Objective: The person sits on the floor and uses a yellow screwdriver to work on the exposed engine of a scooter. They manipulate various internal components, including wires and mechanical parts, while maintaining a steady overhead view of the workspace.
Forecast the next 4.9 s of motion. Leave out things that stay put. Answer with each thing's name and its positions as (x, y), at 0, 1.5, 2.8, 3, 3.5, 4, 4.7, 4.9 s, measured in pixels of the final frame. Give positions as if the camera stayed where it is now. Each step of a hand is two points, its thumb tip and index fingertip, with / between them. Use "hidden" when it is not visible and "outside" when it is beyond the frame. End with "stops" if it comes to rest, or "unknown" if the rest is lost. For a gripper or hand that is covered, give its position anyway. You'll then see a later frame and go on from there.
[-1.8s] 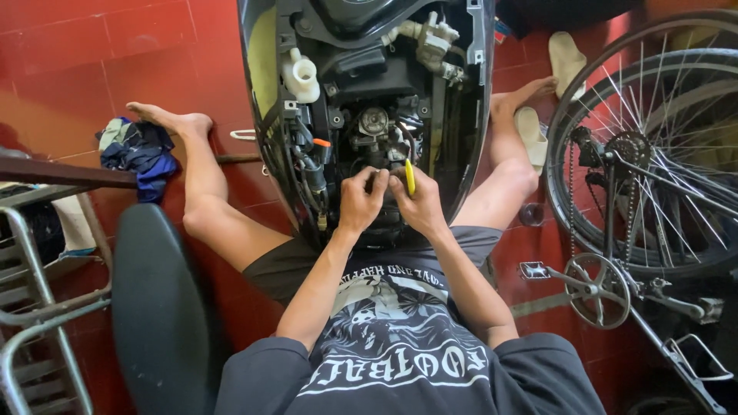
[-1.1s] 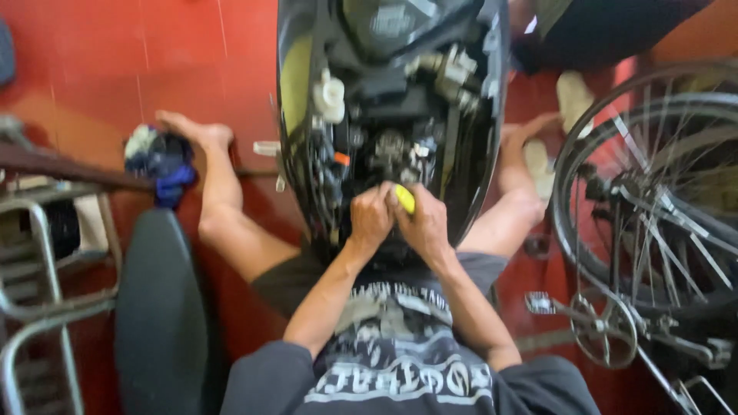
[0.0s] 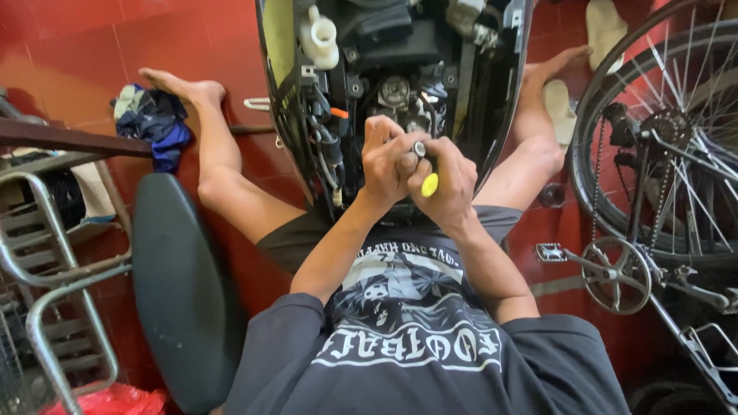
yellow-handled brush: (428, 184) (416, 118) (419, 100) (401, 88) (419, 86) (434, 69) stops
small metal socket wrench: (417, 150) (376, 148) (381, 150) (391, 155) (382, 152) (380, 148) stops
left hand: (424, 150)/(423, 136) (385, 148)/(389, 144) (390, 153)/(391, 153) (399, 159)/(397, 155) (390, 156)/(391, 153) (390, 150)/(393, 151) stops
right hand: (425, 158)/(419, 147) (409, 107)/(416, 85) (412, 90)/(417, 73) (394, 78)/(401, 68) (414, 99)/(430, 71) (414, 61)/(431, 64) (428, 66)/(426, 84) (424, 68)/(419, 70)

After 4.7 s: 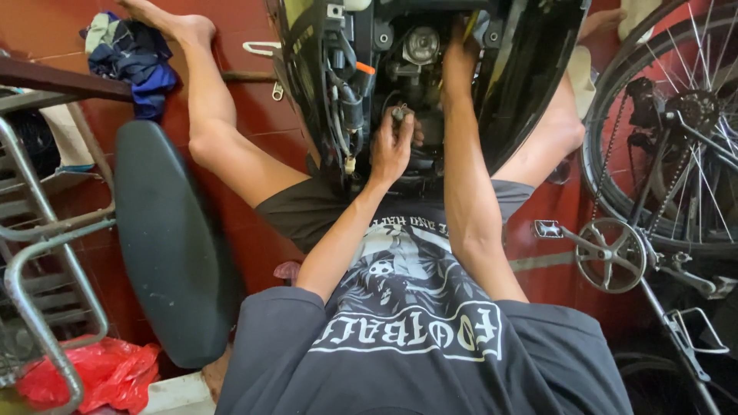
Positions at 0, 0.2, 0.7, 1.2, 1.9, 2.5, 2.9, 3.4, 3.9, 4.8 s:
yellow-handled brush: (469, 27) (469, 24) (466, 25) (463, 26) (465, 41) (424, 84) (404, 59) (405, 50) (409, 75) (410, 87)
left hand: (410, 117)/(412, 119) (410, 116)/(413, 117) (407, 114)/(410, 117) (408, 115)/(411, 118) (405, 115)/(408, 118) (409, 106)/(387, 74) (413, 113)/(389, 76) (416, 114)/(392, 73) (410, 108)/(387, 81) (405, 96)/(401, 77)
right hand: (461, 20)/(455, 42) (455, 22)/(447, 24) (454, 15)/(452, 9) (452, 17)/(441, 25) (454, 38)/(448, 44) (420, 87)/(419, 72) (409, 78)/(418, 44) (406, 76)/(421, 35) (415, 93)/(409, 60) (417, 99)/(421, 80)

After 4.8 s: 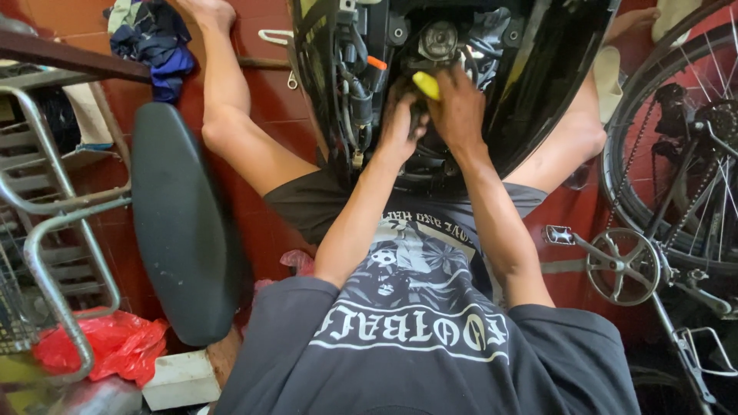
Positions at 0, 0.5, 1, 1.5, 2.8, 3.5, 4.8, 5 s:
yellow-handled brush: (426, 84) (416, 54) (417, 50) (416, 48) (413, 42) (447, 96) (450, 98) (473, 110)
left hand: (420, 93)/(417, 73) (411, 81)/(416, 90) (409, 84)/(417, 98) (414, 84)/(418, 89) (411, 91)/(412, 88) (409, 95)/(398, 65) (415, 95)/(405, 68) (415, 96)/(398, 68)
right hand: (432, 96)/(437, 77) (421, 80)/(431, 33) (414, 70)/(428, 32) (429, 77)/(433, 32) (413, 83)/(432, 23) (429, 83)/(430, 73) (444, 76)/(454, 77) (458, 91)/(467, 86)

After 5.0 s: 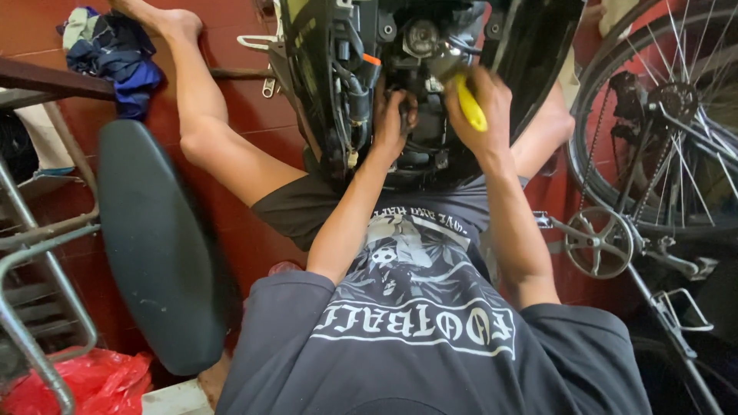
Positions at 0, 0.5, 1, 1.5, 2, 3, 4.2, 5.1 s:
yellow-handled brush: (467, 100) (557, 118) (432, 100) (449, 69) (458, 57) (437, 78) (444, 53) (436, 68)
small metal socket wrench: (405, 112) (415, 133) (409, 133) hidden hidden hidden hidden hidden
left hand: (404, 92)/(384, 66) (414, 115)/(399, 89) (422, 132)/(424, 126) (433, 143)/(436, 124) (426, 138)/(428, 125) (426, 137)/(427, 121) (431, 135)/(423, 116) (427, 138)/(425, 125)
right hand: (452, 82)/(460, 77) (539, 102)/(544, 74) (443, 99)/(436, 96) (457, 114)/(456, 68) (465, 79)/(471, 49) (452, 86)/(456, 74) (452, 57)/(457, 52) (444, 72)/(452, 67)

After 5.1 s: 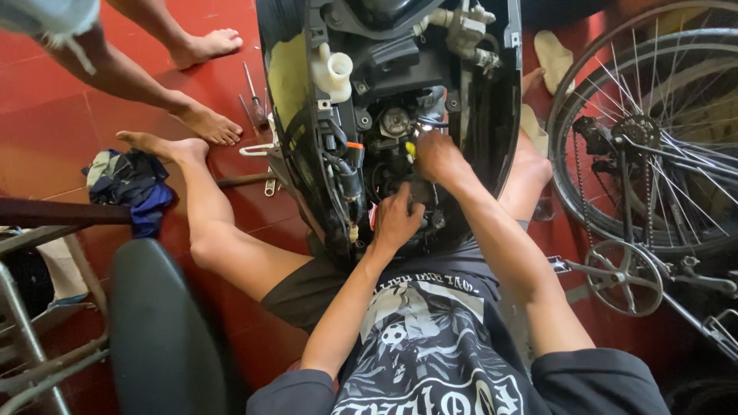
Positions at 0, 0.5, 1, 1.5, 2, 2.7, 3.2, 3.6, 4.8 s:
yellow-handled brush: (412, 148) (423, 139) (416, 170) (435, 148) (416, 172) (434, 147) (438, 179) (425, 158) (421, 137)
left hand: (417, 206)/(413, 195) (417, 206)/(413, 197) (412, 203)/(411, 194) (409, 196)/(412, 187) (411, 196)/(411, 187) (409, 197)/(410, 189) (410, 198)/(411, 189) (408, 199)/(409, 189) (398, 155)/(390, 131)
right hand: (420, 149)/(425, 144) (418, 142)/(429, 132) (421, 176)/(415, 168) (430, 148)/(432, 137) (423, 172)/(411, 169) (431, 148)/(431, 142) (434, 172)/(436, 173) (420, 149)/(422, 154) (413, 137)/(424, 141)

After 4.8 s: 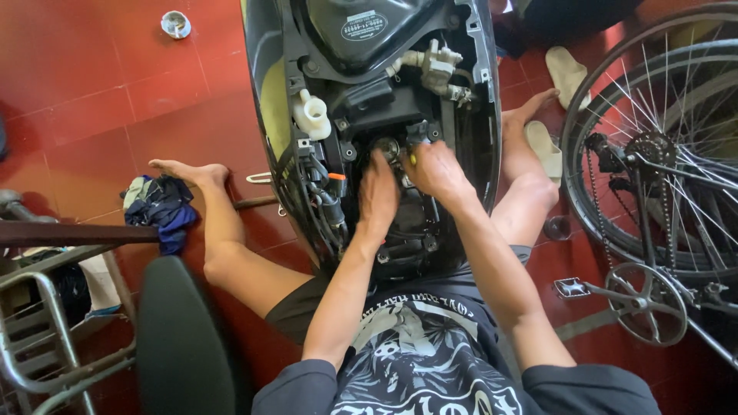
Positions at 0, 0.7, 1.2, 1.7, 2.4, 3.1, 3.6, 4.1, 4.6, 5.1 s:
yellow-handled brush: (413, 158) (444, 178) (470, 154) (453, 152) (477, 154) (434, 156) (389, 158) (400, 149) (402, 159) (392, 167)
small metal socket wrench: hidden (393, 132) (404, 139) (399, 153) (396, 157) hidden hidden hidden hidden hidden
left hand: (386, 177)/(379, 154) (407, 141)/(408, 132) (397, 145)/(405, 133) (398, 154)/(407, 142) (390, 145)/(387, 144) (371, 159)/(361, 157) (371, 173)/(365, 172) (372, 169)/(360, 168) (372, 167)/(365, 166) (371, 186)/(354, 186)
right hand: (404, 158)/(416, 161) (431, 176)/(435, 183) (480, 135)/(466, 151) (456, 139)/(447, 147) (485, 136)/(482, 146) (427, 150)/(422, 139) (387, 162)/(376, 147) (413, 148)/(398, 138) (408, 151)/(395, 160) (399, 163)/(391, 174)

